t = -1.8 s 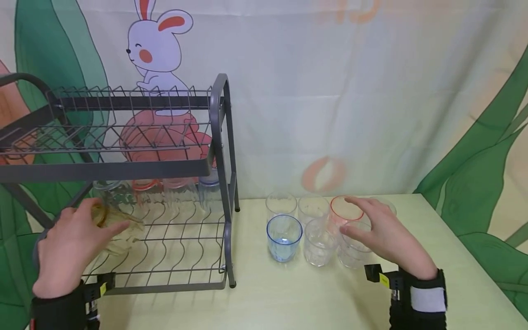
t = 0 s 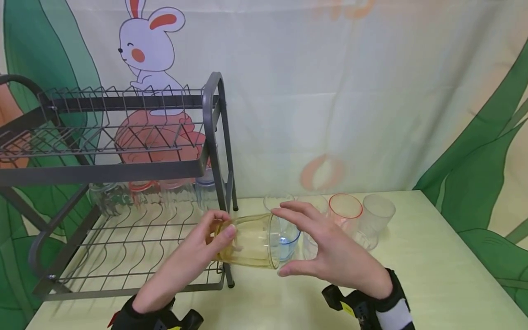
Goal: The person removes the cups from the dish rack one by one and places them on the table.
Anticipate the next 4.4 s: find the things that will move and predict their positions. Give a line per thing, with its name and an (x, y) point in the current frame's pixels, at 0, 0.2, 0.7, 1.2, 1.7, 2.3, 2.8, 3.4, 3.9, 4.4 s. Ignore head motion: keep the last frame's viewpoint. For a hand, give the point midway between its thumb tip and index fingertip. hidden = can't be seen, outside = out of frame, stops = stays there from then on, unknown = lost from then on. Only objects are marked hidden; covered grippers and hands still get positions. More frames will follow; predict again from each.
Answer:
yellow transparent cup: (248, 241) (250, 240) (256, 242) (263, 238) (297, 220) (362, 212) (404, 218) (410, 237) (397, 245) (393, 242)
left hand: (233, 217) (234, 217) (240, 220) (244, 219) (215, 213) (191, 197) (184, 198) (190, 200) (185, 191) (197, 176)
right hand: (268, 233) (265, 233) (264, 234) (272, 232) (296, 218) (346, 205) (383, 205) (382, 218) (366, 220) (367, 221)

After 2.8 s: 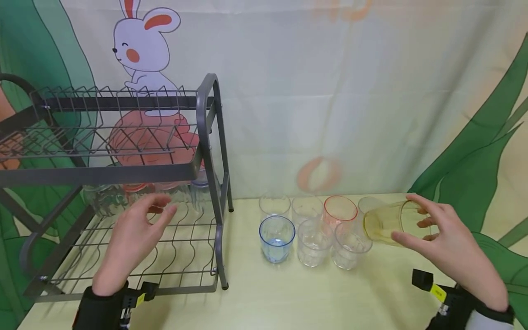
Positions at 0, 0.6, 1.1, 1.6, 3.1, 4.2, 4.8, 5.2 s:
yellow transparent cup: (394, 224) (401, 242) (389, 249) (385, 246) (379, 245) stops
gray-blue transparent cup: (201, 192) (201, 192) (201, 192) (201, 192) (203, 189) (188, 199) (176, 214) (189, 230)
left hand: (178, 199) (185, 201) (179, 192) (192, 177) (214, 175) (192, 180) (171, 193) (180, 207)
right hand: (378, 208) (377, 220) (361, 222) (362, 223) (363, 218) (334, 201) (315, 205) (298, 214)

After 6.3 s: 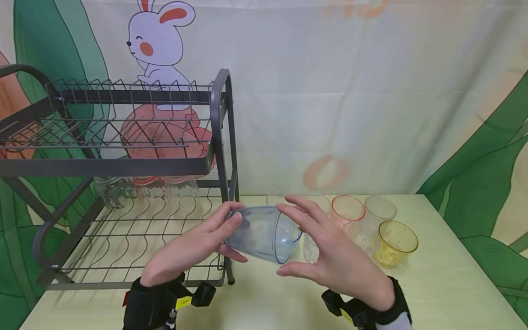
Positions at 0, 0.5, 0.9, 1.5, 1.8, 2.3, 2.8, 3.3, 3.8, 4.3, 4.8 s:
gray-blue transparent cup: (261, 233) (265, 233) (266, 235) (272, 260) (280, 266) (283, 265) stops
left hand: (242, 206) (247, 207) (249, 210) (231, 207) (222, 209) (219, 216) (215, 211) (197, 192) (188, 170) (197, 173) (197, 173)
right hand: (270, 231) (271, 230) (272, 232) (266, 250) (271, 256) (272, 254) (271, 256) (270, 256) (268, 256) (272, 248) (277, 239)

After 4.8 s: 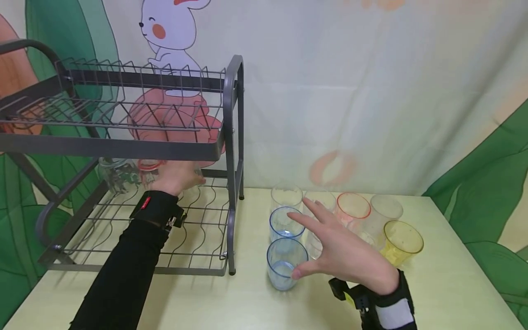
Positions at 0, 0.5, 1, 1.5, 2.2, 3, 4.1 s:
clear colorless cup: (187, 178) (188, 179) (195, 185) (193, 195) (193, 204) (223, 219) (256, 227)
left hand: (203, 163) (203, 161) (203, 172) (196, 178) (184, 185) (210, 195) (239, 201)
right hand: (281, 235) (283, 229) (283, 225) (283, 224) (284, 222) (271, 224) (262, 228)

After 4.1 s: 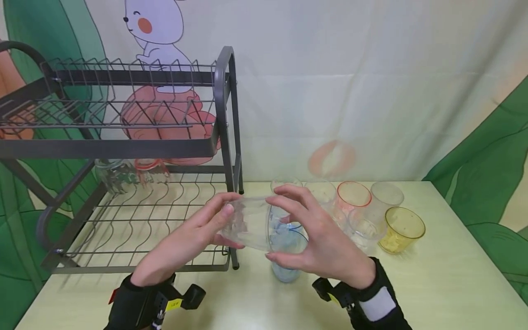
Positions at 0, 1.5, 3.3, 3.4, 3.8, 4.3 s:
clear colorless cup: (254, 223) (317, 221) (330, 261) stops
left hand: (237, 197) (216, 201) (177, 155) (176, 153) (177, 160) (172, 163)
right hand: (261, 223) (312, 210) (308, 243) stops

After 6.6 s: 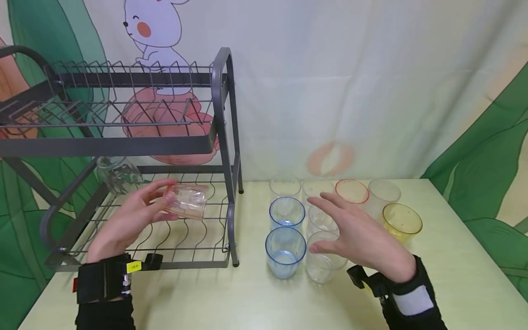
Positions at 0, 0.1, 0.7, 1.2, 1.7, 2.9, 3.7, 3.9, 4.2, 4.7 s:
pink transparent cup: (186, 200) (189, 202) (204, 209) (235, 226) (255, 222) (276, 226) (306, 209) (319, 207) (352, 222) (377, 250)
left hand: (181, 185) (184, 185) (193, 192) (220, 203) (243, 203) (258, 207) (228, 201) (215, 198) (195, 189) (175, 184)
right hand: (298, 217) (297, 215) (287, 219) (268, 227) (260, 226) (264, 221) (293, 202) (305, 203) (332, 215) (347, 235)

